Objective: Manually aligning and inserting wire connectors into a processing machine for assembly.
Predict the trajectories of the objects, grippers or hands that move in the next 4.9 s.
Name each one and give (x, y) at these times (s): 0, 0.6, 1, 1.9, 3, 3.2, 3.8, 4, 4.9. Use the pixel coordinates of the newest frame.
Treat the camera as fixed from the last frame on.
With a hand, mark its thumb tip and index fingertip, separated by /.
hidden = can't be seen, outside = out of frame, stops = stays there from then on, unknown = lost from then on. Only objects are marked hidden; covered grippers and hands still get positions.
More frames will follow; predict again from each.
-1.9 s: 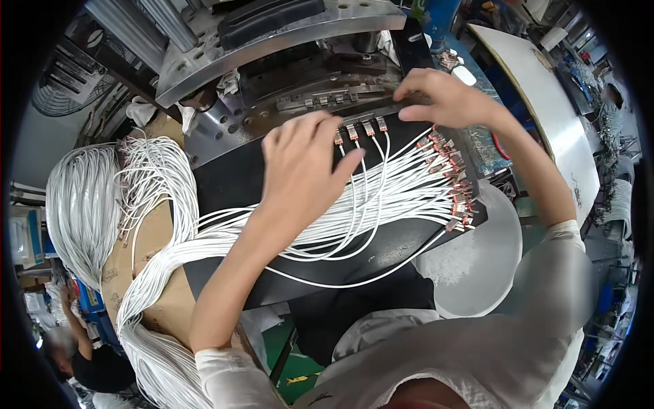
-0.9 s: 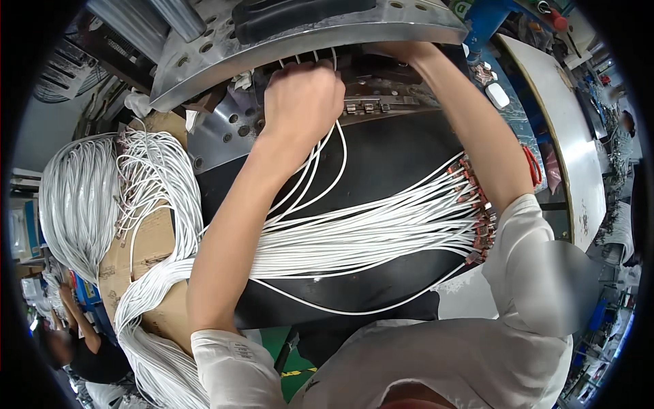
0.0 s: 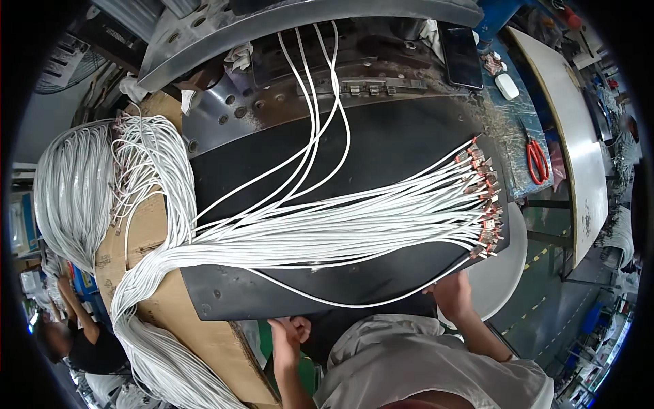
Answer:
metal four-slot jig bar: (376, 89) (376, 89) (376, 89) (376, 89) (376, 89) (376, 89) (362, 111) (369, 101) (378, 112)
bunch of four white USB cables: hidden hidden hidden hidden (452, 173) (408, 212) (366, 219) stops
left hand: (272, 311)/(296, 303) (277, 299)/(285, 297) (364, 230)/(366, 189) (313, 216)/(306, 206) (480, 173)/(470, 191) (450, 165)/(447, 171) (385, 167)/(383, 159) (387, 162)/(382, 157) (369, 147)/(375, 156)
right hand: (443, 272)/(426, 262) (444, 261)/(422, 251) (412, 353)/(386, 335) (387, 182)/(390, 169) (466, 125)/(449, 119) (434, 100)/(397, 134) (387, 125)/(386, 126) (391, 112)/(381, 127) (392, 144)/(387, 129)

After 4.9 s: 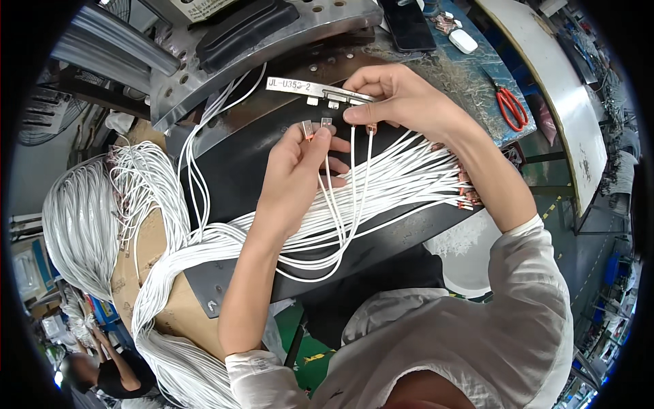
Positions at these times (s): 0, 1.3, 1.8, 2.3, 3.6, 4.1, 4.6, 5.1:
metal four-slot jig bar: (327, 93) (338, 104) (338, 104) (338, 104) hidden hidden hidden hidden
bunch of four white USB cables: (190, 148) (190, 148) (220, 117) (188, 164) hidden hidden hidden hidden
bunch of four white USB cables: (343, 194) (365, 167) (365, 167) (365, 167) (278, 108) (258, 79) (192, 147) (192, 147)
left hand: (324, 126)/(336, 134) (304, 125)/(295, 118) (270, 78)/(268, 45) (150, 176)/(149, 171) (289, 65)/(276, 78) (322, 91)/(287, 77) (276, 299)/(286, 289) (282, 294)/(277, 284)
right hand: (348, 119)/(343, 107) (332, 69)/(322, 51) (298, 9)/outside (361, 51)/(360, 39) (299, 1)/outside (339, 95)/(318, 71) (447, 229)/(428, 227) (441, 226)/(415, 222)

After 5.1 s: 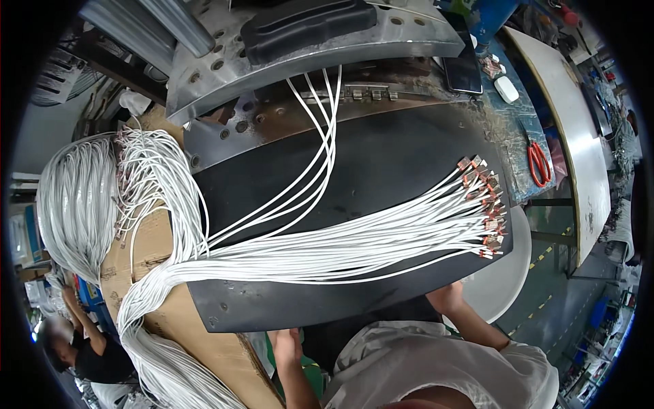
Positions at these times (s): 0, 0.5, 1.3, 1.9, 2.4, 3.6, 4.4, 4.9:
metal four-slot jig bar: (370, 94) (370, 94) (370, 94) (370, 94) (370, 94) (368, 107) (370, 115) (368, 128)
bunch of four white USB cables: hidden hidden (350, 196) (354, 147) (403, 172) (366, 222) (370, 227) (378, 226)
left hand: (282, 311)/(277, 300) (369, 231)/(384, 189) (282, 217)/(280, 204) (237, 177)/(247, 172) (375, 188)/(369, 180) (381, 180)/(382, 168) (381, 167)/(383, 164) (384, 168)/(388, 169)
right hand: (450, 265)/(425, 257) (404, 276)/(384, 252) (397, 229)/(368, 188) (430, 186)/(439, 184) (486, 162)/(468, 143) (391, 121)/(393, 104) (392, 125)/(383, 138) (390, 135)/(382, 140)

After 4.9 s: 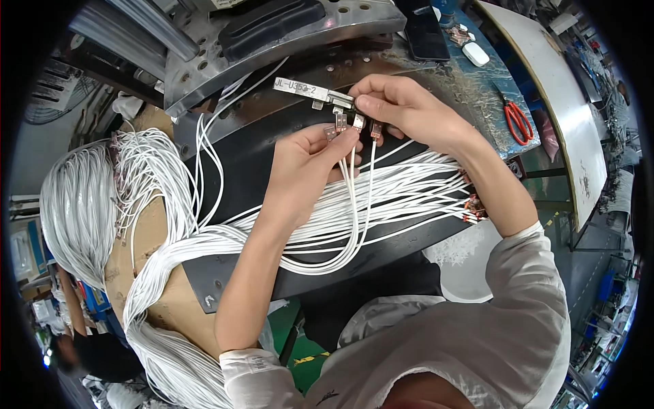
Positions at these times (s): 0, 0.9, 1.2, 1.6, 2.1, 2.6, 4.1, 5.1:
metal four-slot jig bar: (332, 97) (344, 116) (348, 115) (355, 109) (355, 109) (355, 109) hidden hidden
metal four-slot jig bar: hidden hidden hidden hidden (314, 42) (345, 73) stops
bunch of four white USB cables: (206, 143) (206, 143) (206, 143) (222, 102) (197, 146) hidden hidden hidden
bunch of four white USB cables: (358, 192) (367, 193) (376, 187) (377, 172) (377, 172) (377, 172) (290, 81) (291, 121)
clear plastic sprue: hidden hidden hidden hidden (314, 42) (477, 134) hidden hidden
left hand: (353, 133)/(359, 135) (349, 134)/(352, 143) (329, 130)/(317, 158) (287, 76)/(279, 54) (143, 160)/(149, 156) (305, 184)/(292, 156) (313, 68)/(288, 67) (277, 291)/(269, 283)
right hand: (355, 102)/(350, 110) (359, 139)/(348, 114) (360, 132)/(353, 114) (318, 10)/(316, 4) (370, 41)/(371, 29) (427, 105)/(426, 100) (338, 89)/(323, 65) (434, 232)/(407, 238)

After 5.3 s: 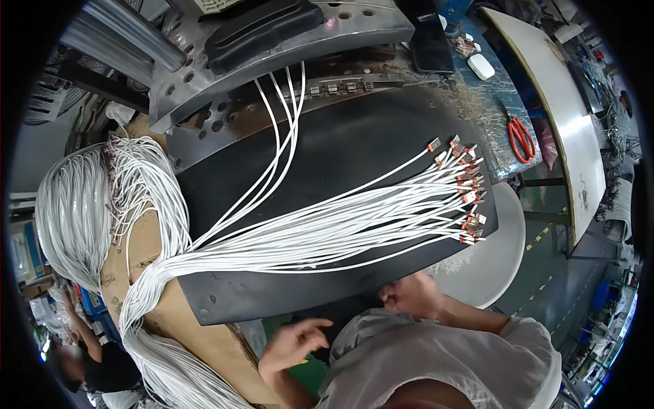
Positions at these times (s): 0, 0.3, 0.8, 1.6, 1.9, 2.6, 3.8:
metal four-slot jig bar: (349, 85) (349, 85) (349, 85) (349, 85) (349, 85) (349, 85) (341, 100)
bunch of four white USB cables: hidden hidden (354, 183) (301, 140) (354, 157) (427, 182) (354, 215)
left hand: (322, 331)/(327, 319) (330, 214)/(337, 179) (296, 225)/(289, 210) (219, 182)/(230, 183) (302, 209)/(293, 193) (475, 153)/(476, 165) (366, 165)/(363, 157)
right hand: (393, 270)/(372, 278) (393, 275)/(382, 269) (428, 164)/(423, 162) (377, 179)/(372, 165) (428, 133)/(442, 138) (455, 49)/(406, 84) (364, 111)/(357, 123)

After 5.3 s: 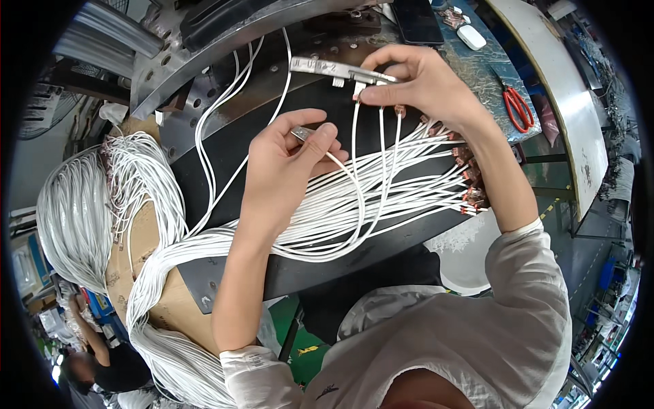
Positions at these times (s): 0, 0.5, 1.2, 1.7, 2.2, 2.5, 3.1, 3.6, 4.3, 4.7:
metal four-slot jig bar: hidden (248, 17) (281, 20) (302, 23) (327, 58) stops
metal four-slot jig bar: (349, 73) (345, 107) (351, 91) (351, 91) (351, 91) (341, 95) hidden hidden hidden hidden
bunch of four white USB cables: (217, 128) (217, 128) (210, 109) (188, 170) hidden hidden hidden hidden hidden hidden
bunch of four white USB cables: (370, 179) (369, 188) (383, 157) (383, 157) (383, 157) (367, 146) (293, 102) (290, 97) (294, 107) (294, 107)
clear plastic sprue: hidden hidden hidden (307, 25) (452, 104) hidden hidden hidden hidden hidden
left hand: (333, 128)/(329, 120) (347, 130)/(351, 138) (298, 56)/(270, 43) (134, 179)/(142, 155) (327, 107)/(322, 96) (406, 173)/(375, 140) (290, 51)/(274, 56) (294, 62)/(266, 42) (283, 285)/(288, 280) (289, 281)/(292, 275)
right hand: (364, 97)/(361, 77) (363, 123)/(355, 104) (305, 7)/outside (356, 24)/(359, 14) (421, 99)/(411, 88) (396, 89)/(385, 79) outside (294, 22)/(292, 3) (445, 224)/(420, 215) (412, 232)/(407, 219)

